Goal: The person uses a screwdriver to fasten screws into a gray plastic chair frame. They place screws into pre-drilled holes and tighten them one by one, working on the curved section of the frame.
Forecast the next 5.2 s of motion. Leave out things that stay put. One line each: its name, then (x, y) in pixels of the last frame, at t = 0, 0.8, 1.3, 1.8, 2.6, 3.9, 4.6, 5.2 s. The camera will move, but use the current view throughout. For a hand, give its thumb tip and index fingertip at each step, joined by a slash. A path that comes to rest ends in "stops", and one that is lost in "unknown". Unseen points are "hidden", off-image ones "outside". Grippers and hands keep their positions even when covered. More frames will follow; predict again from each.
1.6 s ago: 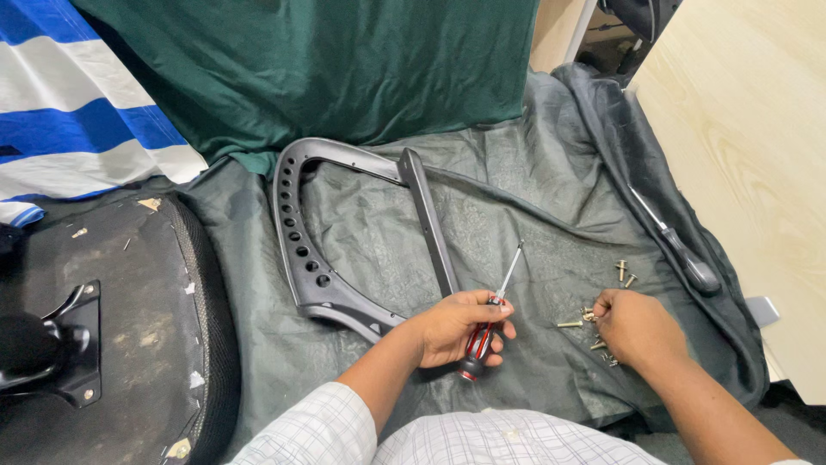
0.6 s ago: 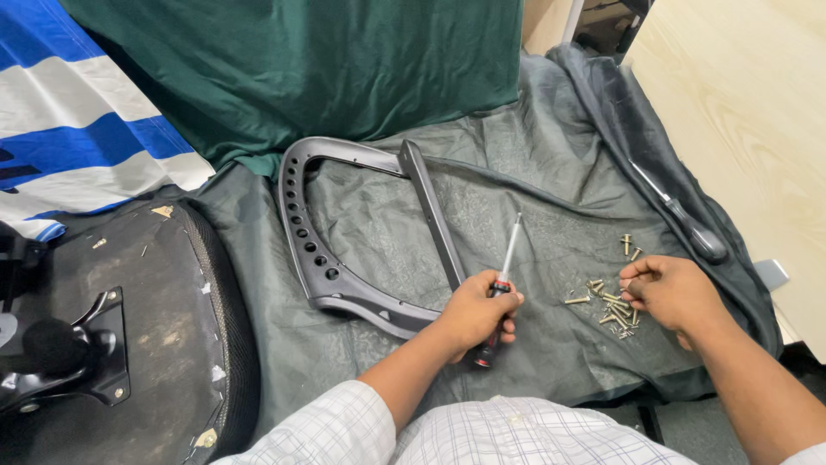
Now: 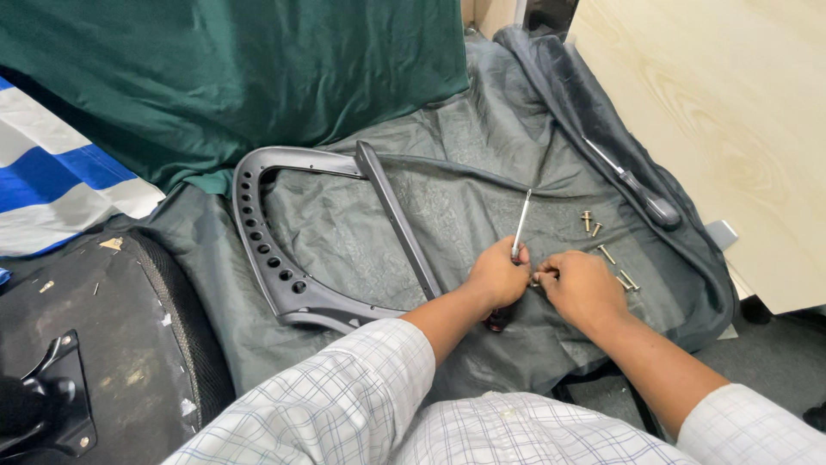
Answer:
red and black screwdriver: (512, 262) (492, 279) (473, 292) (445, 304) (426, 296) (450, 304) (427, 308) (389, 311)
small dark screw: (534, 279) (527, 264) (495, 279) hidden hidden (377, 303) (368, 297) (349, 286)
left hand: (526, 268)/(521, 263) (510, 263)/(485, 236) (491, 268)/(493, 273) (437, 276)/(449, 275) (403, 295)/(413, 299) (363, 294)/(369, 299) (357, 292)/(365, 300) (334, 283)/(346, 287)
right hand: (540, 275)/(542, 270) (529, 259)/(525, 263) (502, 266)/(497, 270) (467, 314)/(465, 293) (451, 337)/(457, 299) (528, 293)/(521, 279) (482, 309)/(502, 276) (442, 322)/(466, 278)

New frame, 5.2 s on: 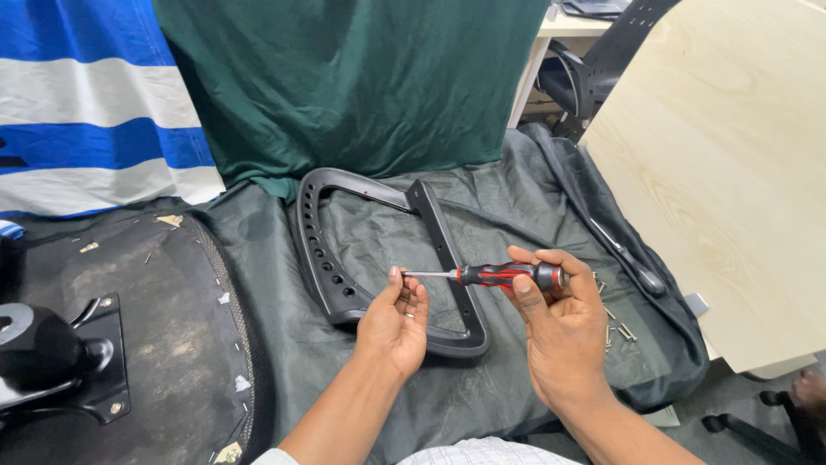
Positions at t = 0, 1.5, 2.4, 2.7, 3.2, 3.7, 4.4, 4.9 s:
red and black screwdriver: (475, 274) (534, 300) (524, 315) (486, 305) (473, 303) (470, 299) (516, 306) (502, 314)
small dark screw: (404, 274) (455, 286) (460, 325) (426, 322) (422, 323) (419, 321) (450, 305) hidden
left hand: (392, 270)/(402, 274) (428, 367)/(432, 323) (397, 356)/(412, 320) (396, 354)/(414, 319) (395, 347)/(417, 319) (393, 347)/(414, 316) (425, 321)/(416, 306) (417, 311)/(420, 299)
right hand: (522, 281)/(539, 254) (595, 297)/(594, 295) (570, 299)/(581, 290) (521, 290)/(534, 278) (497, 288)/(509, 272) (493, 282)/(505, 266) (567, 292)/(551, 296) (547, 291)/(536, 299)

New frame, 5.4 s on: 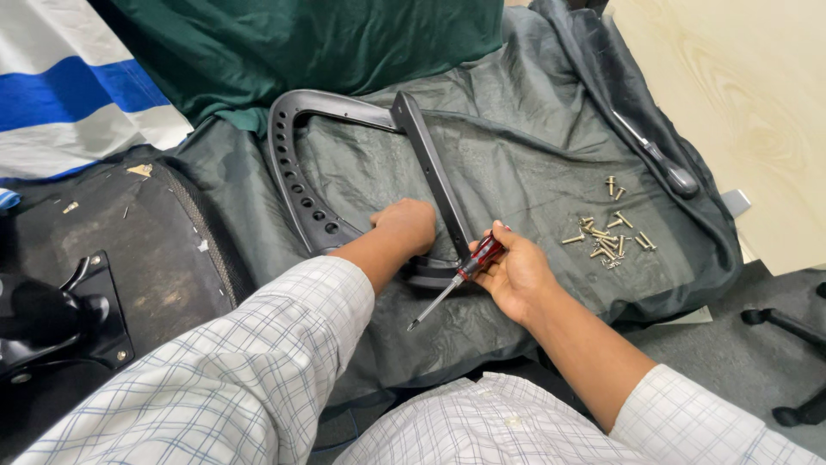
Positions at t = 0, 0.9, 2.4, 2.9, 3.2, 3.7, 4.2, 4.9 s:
red and black screwdriver: (465, 271) (487, 293) (446, 314) (448, 303) (448, 300) (459, 303) (460, 304) (459, 293)
gray plastic chair armrest frame: (432, 174) (426, 183) (415, 191) (418, 188) (418, 185) (414, 190) (411, 188) (421, 185)
left hand: (412, 243)/(416, 230) (423, 246)/(425, 232) (358, 257)/(371, 282) (375, 272)/(380, 277) (372, 269)/(376, 273) (360, 272)/(375, 273) (361, 270)/(369, 275) (371, 267)/(370, 268)
right hand: (498, 224)/(490, 236) (472, 231)/(465, 222) (386, 279)/(388, 278) (388, 273)/(391, 271) (394, 266)/(395, 269) (402, 262)/(405, 266) (400, 269)/(405, 267) (407, 244)/(397, 222)

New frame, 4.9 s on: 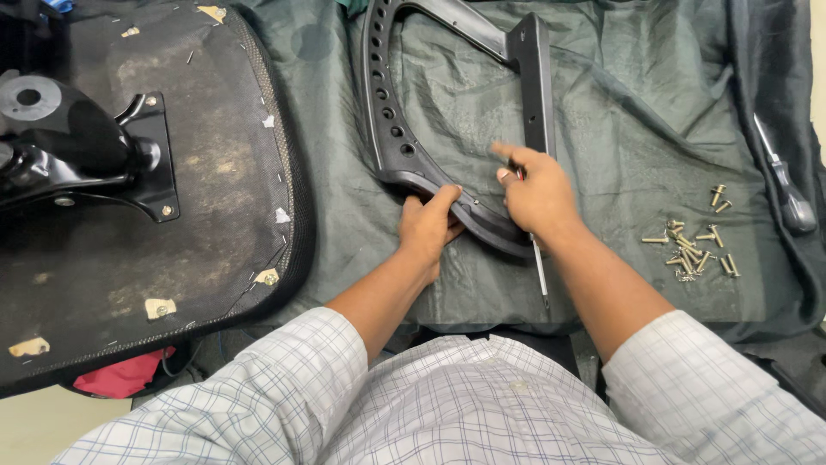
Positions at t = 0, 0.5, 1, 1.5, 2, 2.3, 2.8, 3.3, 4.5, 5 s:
red and black screwdriver: (534, 242) (571, 155) (553, 172) (545, 175) (542, 175) (525, 177) (522, 163) (510, 161) (511, 131) (519, 129)
gray plastic chair armrest frame: (538, 116) (541, 131) (543, 128) (543, 128) (542, 127) (541, 121) (542, 112) (539, 116) (548, 80) (548, 81)
small dark screw: (476, 201) (476, 201) (484, 205) (482, 205) (481, 206) (480, 205) (485, 199) (479, 200) (493, 163) (501, 160)
left hand: (456, 188)/(446, 190) (474, 198)/(441, 203) (478, 200)/(451, 206) (476, 198)/(447, 202) (476, 200)/(443, 203) (474, 197)/(439, 203) (463, 176)/(471, 184) (461, 184)/(469, 196) (474, 165)/(482, 180) (478, 175)/(482, 187)
right hand: (499, 176)/(494, 149) (611, 106)/(639, 92) (582, 138)/(611, 128) (576, 139)/(603, 129) (563, 144)/(592, 130) (524, 159)/(551, 135) (524, 152)/(566, 88) (534, 131)/(541, 111) (517, 115)/(531, 88) (543, 103)/(547, 88)

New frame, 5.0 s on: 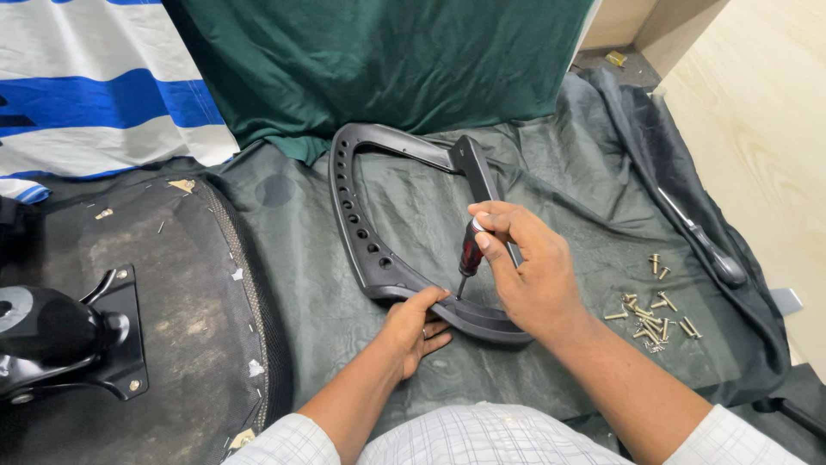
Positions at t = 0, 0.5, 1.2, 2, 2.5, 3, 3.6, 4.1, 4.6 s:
red and black screwdriver: (469, 261) (472, 258) (472, 258) (483, 258) (488, 261) stops
gray plastic chair armrest frame: (487, 198) (488, 196) (489, 203) (496, 200) (492, 203) (494, 206) (495, 211) (496, 214) (492, 203)
left hand: (445, 290)/(452, 298) (449, 333)/(448, 272) (432, 319)/(444, 292) (444, 329)/(452, 319) (445, 340)/(469, 318) (451, 344)/(469, 304) (461, 347)/(471, 309) (479, 315)/(464, 311) (477, 309)/(474, 301)
right hand: (483, 236)/(483, 223) (489, 237)/(485, 219) (489, 240)/(485, 214) (495, 241)/(496, 219) (504, 238)/(507, 213) (509, 235)/(517, 225) (508, 238)/(518, 231) (510, 238)/(515, 228) (508, 243)/(512, 226)

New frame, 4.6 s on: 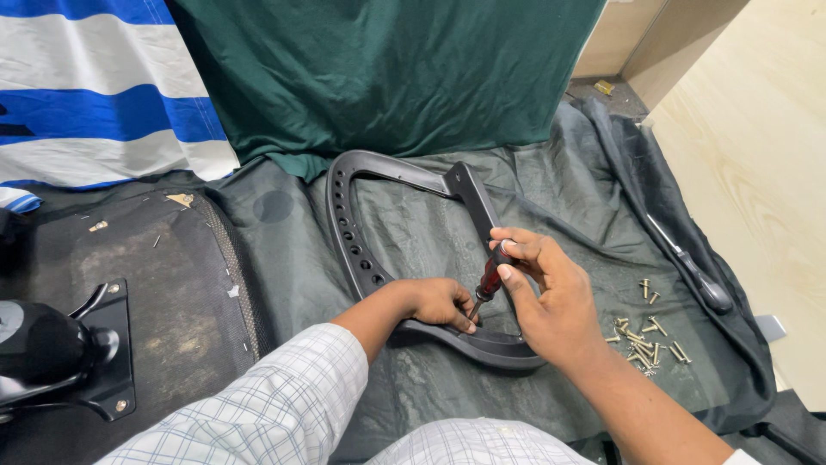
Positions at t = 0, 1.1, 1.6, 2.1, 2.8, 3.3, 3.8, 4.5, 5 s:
red and black screwdriver: (488, 285) (490, 290) (494, 296) (487, 299) (481, 306) (477, 311) (473, 302) (470, 304) (463, 305)
gray plastic chair armrest frame: (487, 229) (488, 234) (493, 244) (486, 250) (487, 245) (488, 248) (483, 238) (485, 244) (484, 246)
left hand: (471, 334)/(469, 325) (467, 336)/(463, 323) (459, 334)/(461, 325) (447, 339)/(453, 332) (447, 332)/(455, 331) (447, 333)/(453, 332) (447, 334)/(452, 334) (448, 331)/(444, 332) (450, 334)/(445, 328)
right hand: (505, 270)/(509, 253) (508, 282)/(507, 256) (512, 288)/(511, 264) (507, 293)/(511, 274) (492, 301)/(497, 275) (485, 304)/(493, 291) (477, 304)/(490, 291) (472, 305)/(480, 284) (468, 305)/(472, 292)

